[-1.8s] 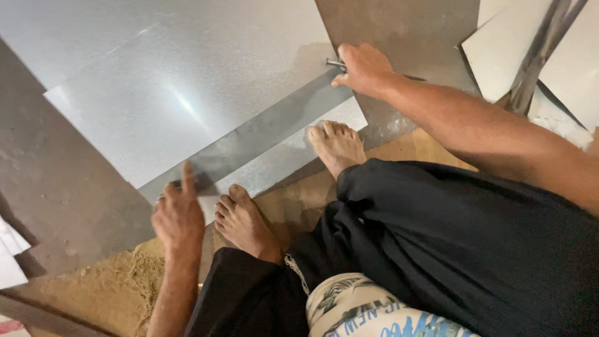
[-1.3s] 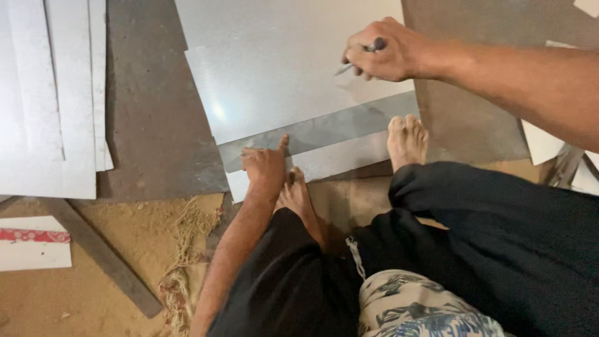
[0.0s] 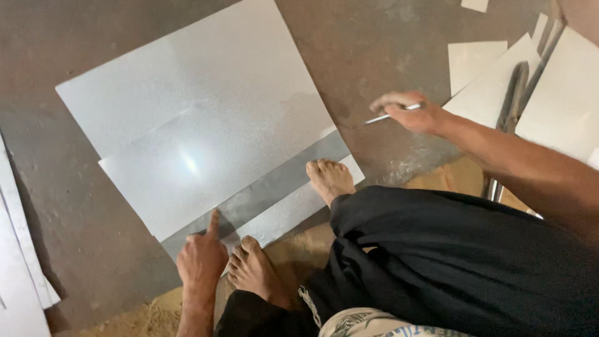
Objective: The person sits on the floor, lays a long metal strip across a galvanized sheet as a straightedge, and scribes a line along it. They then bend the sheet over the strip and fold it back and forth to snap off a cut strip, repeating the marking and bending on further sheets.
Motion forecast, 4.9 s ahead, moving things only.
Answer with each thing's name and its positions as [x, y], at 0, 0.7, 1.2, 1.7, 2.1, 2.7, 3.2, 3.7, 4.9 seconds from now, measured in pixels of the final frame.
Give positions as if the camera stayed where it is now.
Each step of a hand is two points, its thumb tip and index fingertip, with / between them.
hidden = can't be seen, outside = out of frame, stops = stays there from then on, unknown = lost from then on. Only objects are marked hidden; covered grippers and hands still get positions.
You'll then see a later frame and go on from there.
long grey metal strip: [259, 195] [265, 214] [249, 184] [254, 186] [255, 186] [246, 194] [244, 197] [246, 197] [247, 189]
pointed metal scriber: [393, 113] [375, 141] [328, 120] [354, 134] [341, 125] [321, 110] [316, 111] [314, 112] [221, 166]
galvanized metal sheet: [234, 168] [239, 192] [228, 192] stops
left hand: [209, 246]/[212, 217] [199, 286]/[189, 294] [168, 275]/[167, 274] [173, 276]/[168, 274] [173, 273]/[170, 272] [176, 281]/[173, 280] [175, 278]/[170, 279] [169, 277]/[164, 279] [237, 236]/[228, 204]
right hand: [388, 109]/[375, 108] [337, 165]/[333, 146] [298, 123]/[298, 113] [315, 123]/[326, 122] [312, 136]/[322, 132] [314, 126]/[319, 111] [314, 128]/[316, 110] [312, 127]/[317, 107] [215, 176]/[218, 175]

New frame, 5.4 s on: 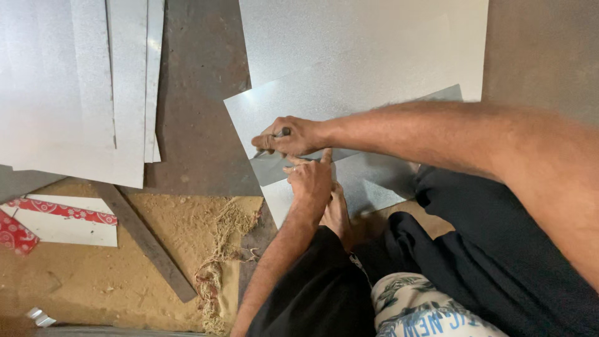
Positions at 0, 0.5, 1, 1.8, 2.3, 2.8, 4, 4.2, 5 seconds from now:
long grey metal strip: [356, 142] [347, 143] [363, 137] [347, 110] [352, 112] [347, 114] [331, 121] [332, 121] [341, 110]
pointed metal scriber: [271, 143] [454, 100] [474, 67] [483, 74] [496, 95] hidden [461, 53] [461, 52] [456, 56]
left hand: [323, 178]/[326, 146] [325, 182]/[325, 147] [292, 183]/[277, 152] [241, 159]/[231, 157] [244, 162]/[240, 159] [244, 164]/[240, 162] [237, 173]/[235, 168] [238, 171]/[235, 167] [298, 139]/[314, 112]
right hand: [255, 144]/[263, 153] [445, 105]/[433, 107] [479, 76]/[461, 67] [445, 66]/[453, 60] [445, 82]/[458, 83] [445, 76]/[463, 81] [442, 78]/[457, 63] [444, 78]/[459, 62] [443, 71]/[456, 60]

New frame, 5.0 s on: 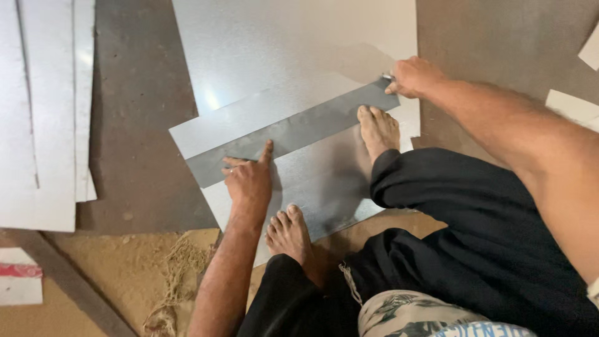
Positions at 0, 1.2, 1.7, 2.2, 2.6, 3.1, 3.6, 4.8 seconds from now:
long grey metal strip: [295, 132] [296, 135] [301, 131] [311, 104] [433, 35] [339, 113] [332, 129] [305, 167]
pointed metal scriber: [394, 80] [419, 66] [418, 80] [435, 52] [449, 77] [463, 102] [434, 104] [440, 170]
galvanized metal sheet: [290, 159] [290, 159] [290, 159] [302, 172] [261, 152] [7, 78] [4, 60] [4, 60]
galvanized metal sheet: [295, 42] [295, 42] [295, 42] [295, 42] [295, 42] [295, 42] [335, 50] [325, 74]
left hand: [253, 163]/[268, 136] [251, 177]/[265, 143] [245, 192]/[228, 164] [224, 210]/[202, 212] [161, 202]/[166, 229] [28, 202]/[3, 206] [209, 176]/[200, 170] [284, 202]/[282, 206]
right hand: [384, 94]/[395, 84] [422, 45]/[433, 74] [356, 124]/[349, 94] [346, 89]/[350, 52] [462, 89]/[486, 15] [392, 141]/[386, 98] [377, 143]/[362, 107] [414, 131]/[408, 129]

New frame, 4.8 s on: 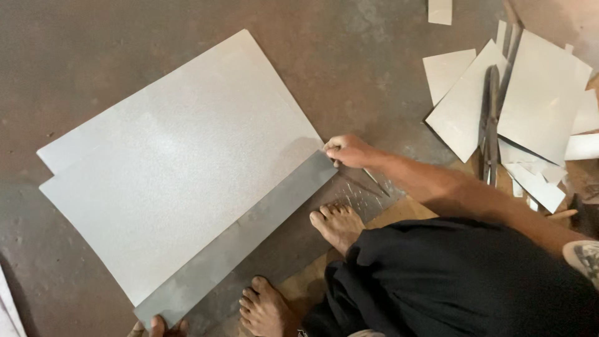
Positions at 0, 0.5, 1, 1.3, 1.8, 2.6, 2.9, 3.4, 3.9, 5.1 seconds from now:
long grey metal strip: [243, 238] [247, 228] [252, 222] [253, 216] [261, 206] [276, 129] [277, 181] [251, 236] [258, 252] [258, 237]
pointed metal scriber: [367, 172] [360, 171] [372, 171] [371, 165] [370, 156] [377, 151] [377, 160] [386, 173] [396, 186] [347, 164]
galvanized metal sheet: [183, 178] [187, 166] [191, 168] [193, 163] [202, 167] [196, 167] [185, 168] [194, 180] [188, 204] [187, 183]
left hand: [238, 282]/[239, 286] [259, 283]/[257, 286] [251, 282]/[242, 276] [189, 292]/[176, 287] [177, 299]/[169, 296] [147, 280]/[148, 277] [141, 296]/[143, 300] [154, 317]/[148, 313] [160, 316]/[173, 305] [173, 314]/[177, 318]
right hand: [326, 151]/[322, 150] [329, 150]/[324, 147] [336, 147]/[328, 145] [328, 151]/[334, 134] [327, 143]/[330, 131] [357, 107]/[357, 105] [349, 134]/[346, 129] [324, 154]/[326, 134] [347, 189]/[348, 180] [334, 174]/[331, 149]

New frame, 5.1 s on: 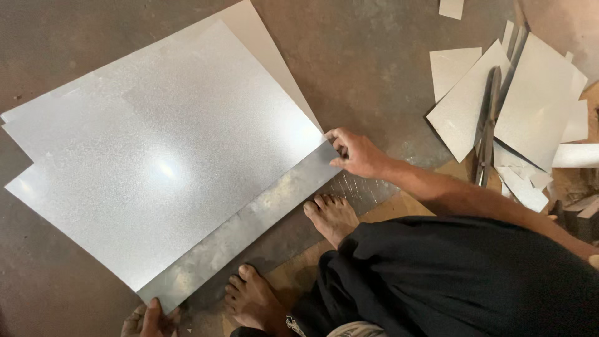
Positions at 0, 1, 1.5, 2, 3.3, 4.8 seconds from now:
long grey metal strip: [246, 225] [243, 212] [250, 245] [252, 246] [265, 240] [240, 218]
pointed metal scriber: [344, 154] [365, 134] [380, 165] [316, 148] [176, 289] [331, 154]
galvanized metal sheet: [173, 164] [176, 164] [187, 196] [185, 194] [207, 204] [207, 204]
left hand: [152, 299]/[157, 303] [170, 309]/[151, 306] [181, 327]/[158, 323] [185, 331]/[165, 326] [188, 295]/[183, 311] [149, 325]/[138, 318]
right hand: [331, 163]/[329, 138] [327, 160]/[319, 141] [343, 189]/[335, 173] [317, 162]/[331, 157] [173, 293]/[175, 296] [307, 154]/[313, 152]

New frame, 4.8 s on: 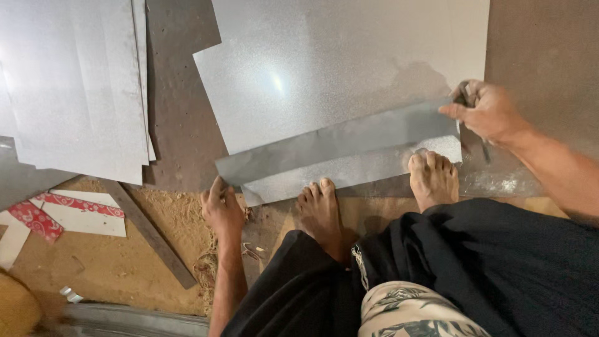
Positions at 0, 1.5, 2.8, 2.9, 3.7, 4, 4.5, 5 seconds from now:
pointed metal scriber: [475, 122] [490, 109] [460, 92] [460, 91] [464, 93] [494, 98] [505, 90] [252, 107]
left hand: [229, 189]/[223, 180] [238, 179]/[236, 176] [234, 183]/[230, 180] [235, 181]/[231, 177] [235, 180]/[230, 177] [235, 179]/[226, 175] [275, 176]/[294, 139] [283, 163]/[296, 137]
right hand: [446, 109]/[453, 110] [454, 109]/[468, 87] [444, 115]/[462, 95] [444, 115]/[463, 95] [443, 112]/[463, 92] [444, 109]/[469, 79] [443, 100]/[471, 86] [236, 113]/[260, 126]

